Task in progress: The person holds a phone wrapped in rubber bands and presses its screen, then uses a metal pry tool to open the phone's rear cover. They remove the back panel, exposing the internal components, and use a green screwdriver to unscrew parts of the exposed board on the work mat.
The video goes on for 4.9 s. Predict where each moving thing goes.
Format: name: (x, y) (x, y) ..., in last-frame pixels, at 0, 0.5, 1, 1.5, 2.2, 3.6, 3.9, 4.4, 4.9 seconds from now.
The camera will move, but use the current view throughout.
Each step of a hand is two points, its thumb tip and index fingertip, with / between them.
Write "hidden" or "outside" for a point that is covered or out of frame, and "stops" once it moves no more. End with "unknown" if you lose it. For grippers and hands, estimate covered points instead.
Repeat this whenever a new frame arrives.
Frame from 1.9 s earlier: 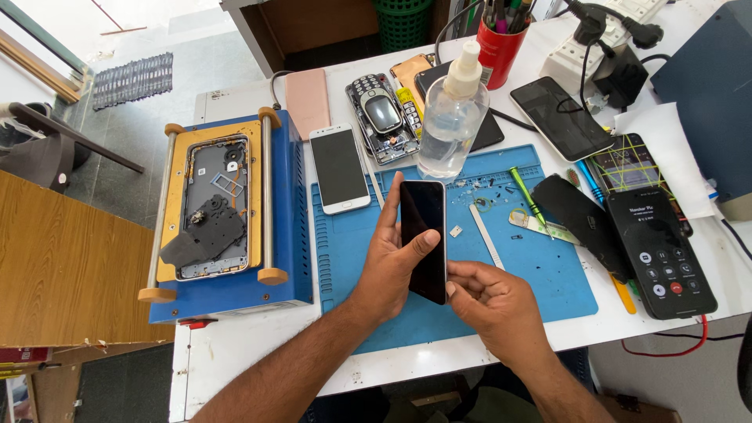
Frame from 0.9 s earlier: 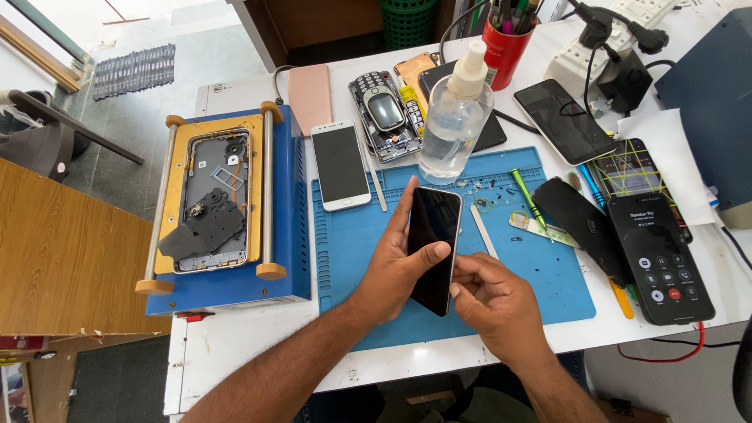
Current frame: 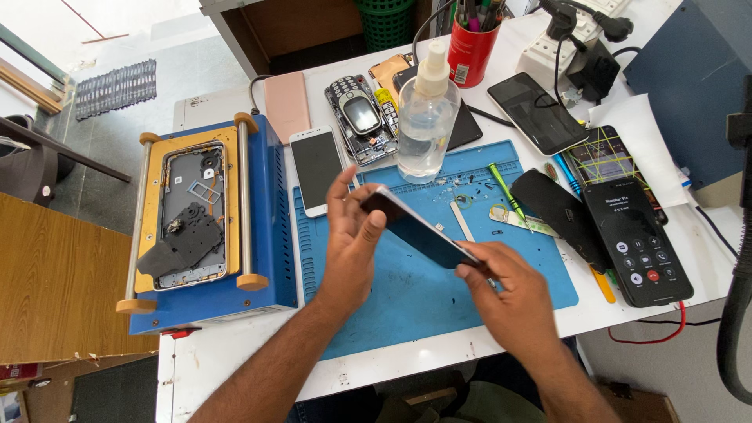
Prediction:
black-screen smartphone (main body): (421, 233) (422, 271) (423, 277) (423, 276) (426, 277) stops
flat metal pry tool with white-green label: (523, 220) (523, 220) (523, 220) (519, 215) (520, 233) (491, 245) (490, 278) (489, 276) (487, 313)
left hand: (384, 212)/(362, 164) (416, 283)/(417, 266) (423, 294)/(417, 274) (426, 286)/(423, 269) (422, 292)/(413, 274) stops
right hand: (457, 271)/(456, 245) (534, 250)/(530, 239) (556, 242)/(543, 206) (547, 241)/(538, 193) (507, 261)/(503, 234) (461, 272)/(457, 264) (460, 281)/(455, 262) (456, 277)/(455, 264) (452, 287)/(452, 273)

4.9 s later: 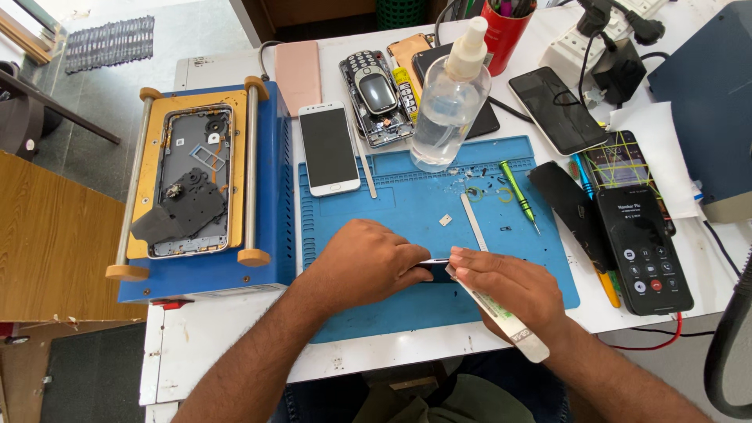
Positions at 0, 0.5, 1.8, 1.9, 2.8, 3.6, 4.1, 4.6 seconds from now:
black-screen smartphone (main body): (435, 270) (428, 271) (424, 269) (422, 269) (398, 267) (402, 230) (401, 244) (418, 250)
flat metal pry tool with white-green label: (499, 315) (480, 323) (484, 300) (484, 302) (495, 298) (502, 224) (491, 229) (483, 222)
left hand: (429, 284)/(420, 264) (426, 286)/(421, 268) (414, 273)/(407, 271) (408, 269)/(404, 267) (339, 281)/(371, 232) (399, 184)/(401, 159) (407, 200)/(403, 154) (439, 242)/(419, 157)
right hand: (458, 283)/(459, 270) (452, 290)/(449, 276) (433, 285)/(439, 274) (434, 282)/(438, 270) (436, 281)/(440, 271) (464, 244)/(461, 240) (503, 232)/(513, 247) (448, 266)/(458, 211)

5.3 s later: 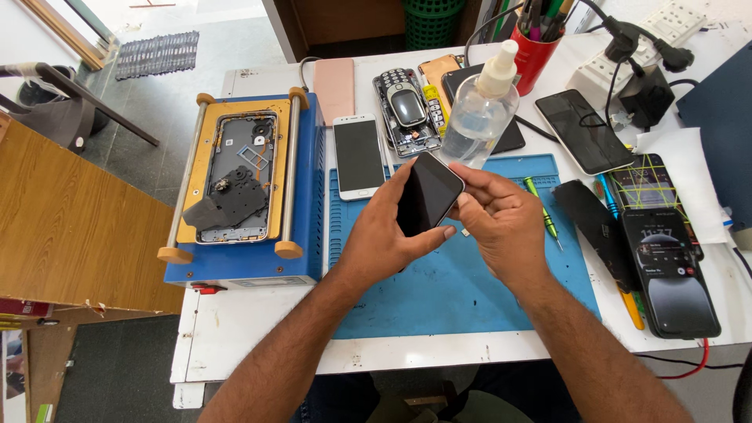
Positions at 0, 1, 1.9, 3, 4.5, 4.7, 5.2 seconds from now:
black-screen smartphone (main body): (425, 202) (435, 219) (404, 201) (411, 209) (427, 187) (427, 189) (424, 194)
left hand: (454, 237)/(413, 159) (429, 247)/(444, 172) (401, 170)/(385, 165) (417, 181)/(399, 144) (444, 241)/(410, 155) (447, 241)/(408, 155) (428, 248)/(403, 157)
right hand: (461, 198)/(455, 168) (471, 243)/(460, 186) (432, 254)/(431, 199) (430, 246)/(442, 220) (448, 259)/(436, 189) stops

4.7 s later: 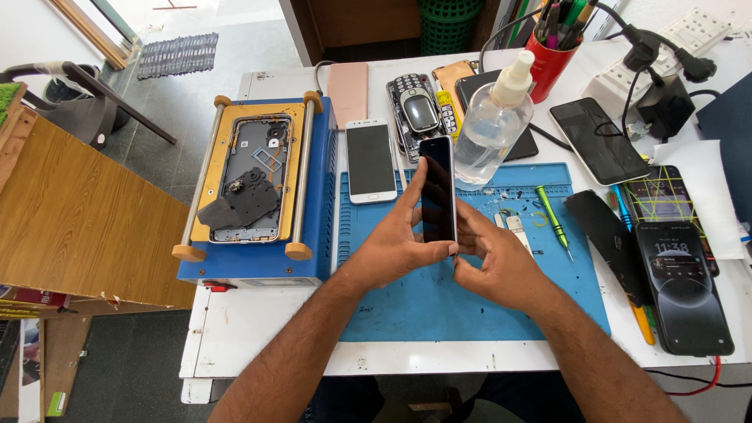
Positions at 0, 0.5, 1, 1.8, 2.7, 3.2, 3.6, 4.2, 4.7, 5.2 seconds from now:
black-screen smartphone (main body): (438, 195) (435, 201) (431, 199) (450, 219) (443, 232) (438, 237) (434, 232) (424, 220) (408, 209) (413, 198)
silver phone back cover: hidden hidden hidden hidden hidden hidden (449, 246) (439, 249) (447, 258) (470, 288)
flat black phone battery: hidden hidden hidden hidden hidden hidden (433, 257) (428, 259) (441, 270) (478, 307)
left hand: (457, 248)/(421, 161) (438, 255)/(416, 163) (456, 243)/(416, 174) (440, 276)/(435, 179) (406, 287)/(443, 197) (415, 288)/(433, 203) (412, 271)/(426, 210) (407, 238)/(418, 215) (386, 207)/(403, 194) (390, 203)/(403, 187)
right hand: (458, 265)/(447, 195) (452, 266)/(443, 198) (453, 263)/(442, 196) (480, 219)/(478, 177) (486, 212)/(471, 195) (481, 221)/(459, 204) (481, 216)/(459, 207) (482, 216)/(461, 208) (486, 213)/(464, 210) (475, 237)/(454, 233)

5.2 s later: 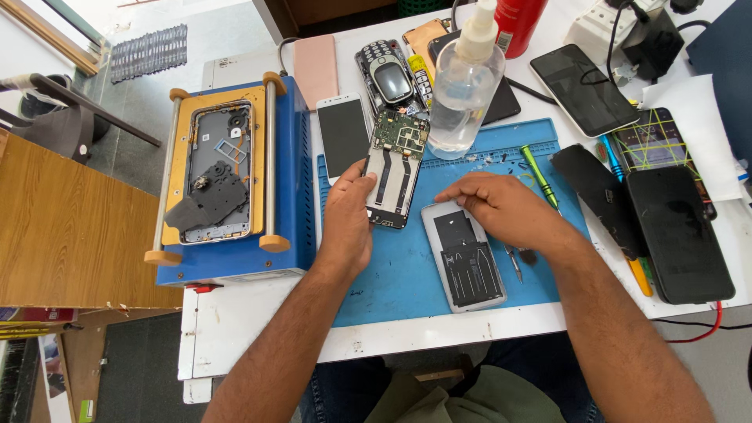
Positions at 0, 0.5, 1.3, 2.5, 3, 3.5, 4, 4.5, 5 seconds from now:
black-screen smartphone (main body): (395, 169) (397, 163) (403, 159) (405, 160) (404, 160) (407, 162) (436, 186) (434, 199) (438, 261)
silver phone back cover: (463, 255) (461, 252) (461, 252) (461, 252) (462, 252) (503, 234) (520, 162) (505, 161) (505, 161)
flat black phone battery: (472, 273) (468, 271) (522, 255) (512, 237) stops
left hand: (371, 177)/(384, 159) (375, 174)/(387, 153) (382, 168)/(395, 150) (383, 168)/(396, 151) (381, 168)/(395, 150) (380, 163)/(392, 147) (414, 187)/(421, 168) (405, 179)/(430, 171) (389, 158)/(391, 154)
right hand: (463, 202)/(442, 200) (480, 240)/(467, 228) (545, 246)/(533, 223) (488, 259)/(494, 249) (492, 254)/(495, 239) (530, 218)/(529, 208) (548, 155)/(553, 146) (432, 260)/(470, 184) (473, 295)/(443, 225)

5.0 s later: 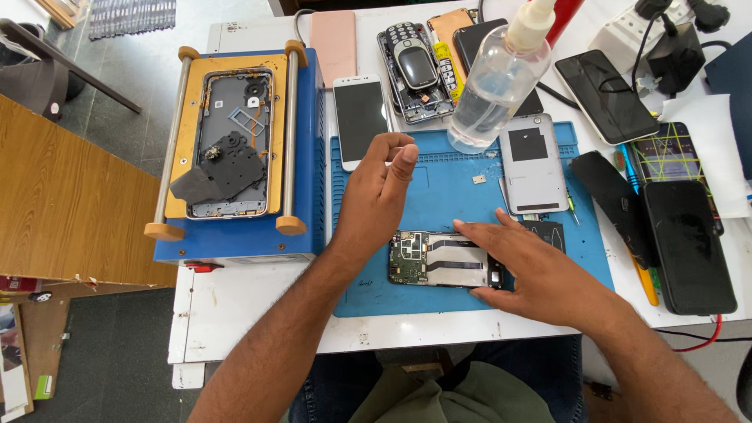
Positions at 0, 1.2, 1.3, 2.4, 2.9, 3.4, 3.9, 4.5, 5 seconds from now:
flat black phone battery: (545, 237) (545, 237) (545, 237) (540, 179) (526, 168) stops
green screwdriver: (571, 203) (571, 203) (571, 203) (571, 203) (571, 203) (571, 203) (589, 190) (539, 196) (533, 209)
left hand: (413, 150)/(409, 146) (404, 158)/(415, 147) (405, 157)/(416, 146) (412, 164)/(422, 156) (418, 168)/(428, 163) (446, 193)/(457, 187) (461, 239)/(461, 231) (453, 235)/(468, 226) (447, 235)/(477, 230)

